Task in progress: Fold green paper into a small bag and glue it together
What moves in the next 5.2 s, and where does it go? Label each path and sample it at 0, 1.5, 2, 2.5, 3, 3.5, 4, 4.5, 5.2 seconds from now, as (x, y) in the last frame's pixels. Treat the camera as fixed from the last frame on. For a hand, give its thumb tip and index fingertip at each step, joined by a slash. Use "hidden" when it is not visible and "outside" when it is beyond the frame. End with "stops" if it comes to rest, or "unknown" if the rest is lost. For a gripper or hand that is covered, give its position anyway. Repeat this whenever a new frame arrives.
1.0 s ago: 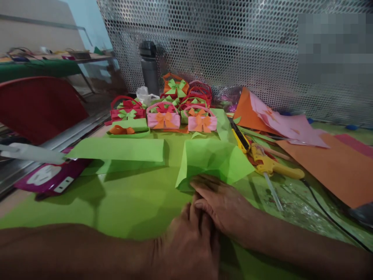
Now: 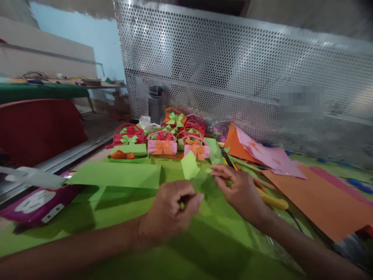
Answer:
partly folded green paper bag: (201, 175) (218, 189) (218, 193) (214, 191) (215, 191) (214, 191) (215, 188) stops
left hand: (200, 196)/(192, 211) outside/(197, 231) outside/(195, 225) (208, 276)/(195, 230) (215, 274)/(196, 229) outside/(203, 237) (236, 273)/(206, 235) (236, 275)/(210, 226) outside/(214, 225)
right hand: (217, 178)/(209, 170) (209, 223)/(202, 219) (210, 232)/(203, 219) (215, 243)/(213, 219) (207, 249)/(210, 224) (205, 250)/(209, 219) (209, 238)/(212, 225) (214, 248)/(209, 223) (202, 219)/(196, 213)

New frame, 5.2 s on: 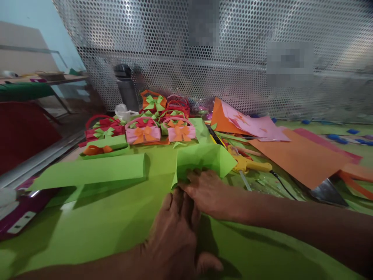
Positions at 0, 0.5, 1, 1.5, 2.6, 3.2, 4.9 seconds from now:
left hand: (226, 267)/(203, 199) (227, 270)/(201, 199) (226, 273)/(204, 201) (226, 277)/(206, 199) (222, 252)/(199, 202) (221, 247)/(199, 205) (233, 236)/(212, 188)
right hand: (190, 196)/(184, 192) (188, 191)/(185, 189) (196, 201)/(188, 197) (192, 196)/(186, 192) (205, 205)/(204, 203) (209, 208)/(207, 203) (228, 202)/(222, 200)

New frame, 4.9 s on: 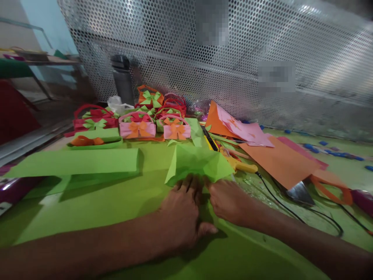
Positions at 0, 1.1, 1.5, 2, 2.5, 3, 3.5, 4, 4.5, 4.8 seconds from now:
left hand: (219, 229)/(203, 186) (202, 219)/(195, 192) (203, 222)/(197, 188) (203, 225)/(197, 188) (203, 225)/(197, 192) (204, 225)/(197, 190) (205, 227)/(197, 191) (203, 228)/(196, 192) (195, 228)/(181, 194) (187, 220)/(177, 197)
right hand: (216, 199)/(211, 197) (222, 205)/(210, 196) (216, 203)/(201, 191) (226, 201)/(210, 190) (224, 200)/(211, 190) (217, 200)/(204, 190) (228, 200)/(209, 188) (208, 199)/(197, 196) (202, 198)/(189, 190) (203, 199)/(190, 191)

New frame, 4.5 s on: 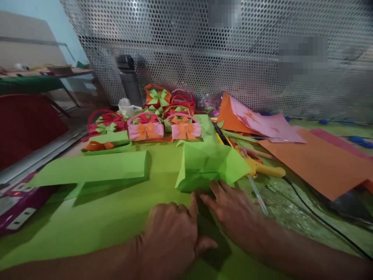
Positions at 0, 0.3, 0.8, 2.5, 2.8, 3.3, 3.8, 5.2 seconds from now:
partly folded green paper bag: (210, 169) (209, 169) (209, 170) (191, 149) (191, 163) (191, 170) (195, 173) (197, 172)
left hand: (208, 241)/(192, 200) (199, 230)/(188, 203) (189, 221)/(183, 219) (206, 206)/(205, 176) (188, 182)/(181, 190) (185, 182)/(183, 179) (194, 226)/(193, 208) (206, 233)/(195, 211)

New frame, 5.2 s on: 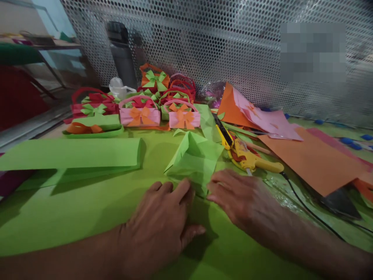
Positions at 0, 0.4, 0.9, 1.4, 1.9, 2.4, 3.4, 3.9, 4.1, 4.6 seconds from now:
left hand: (201, 226)/(190, 203) (183, 199)/(187, 204) (185, 190)/(190, 198) (193, 216)/(187, 211) (195, 223)/(187, 210) (195, 224)/(187, 213) (202, 236)/(193, 205) (205, 242)/(195, 203) stops
right hand: (214, 195)/(212, 199) (220, 205)/(212, 207) (206, 194)/(205, 199) (205, 188)/(204, 195) (204, 184)/(206, 191) (201, 183)/(203, 188) (202, 178)/(204, 186) stops

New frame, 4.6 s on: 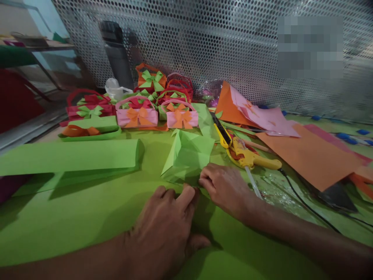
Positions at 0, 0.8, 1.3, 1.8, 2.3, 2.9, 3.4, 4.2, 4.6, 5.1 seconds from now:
partly folded green paper bag: (188, 159) (188, 157) (187, 157) (188, 158) (188, 158) (187, 156) (186, 155) (177, 161) (187, 171) (182, 178)
left hand: (205, 239)/(194, 203) (203, 228)/(194, 202) (203, 231)/(195, 200) (202, 231)/(194, 206) (201, 229)/(192, 207) (204, 222)/(197, 195) (178, 193)/(185, 193) (180, 187)/(176, 199) (182, 197)/(175, 210) (179, 245)/(183, 245)
right hand: (203, 179)/(205, 185) (201, 179)/(203, 179) (199, 188)/(204, 181) (209, 182)/(209, 180) (203, 183)/(211, 179) (207, 174)/(210, 175) (199, 141)/(199, 134) (197, 172)/(194, 145) (205, 187)/(194, 178) (205, 183)/(198, 188)

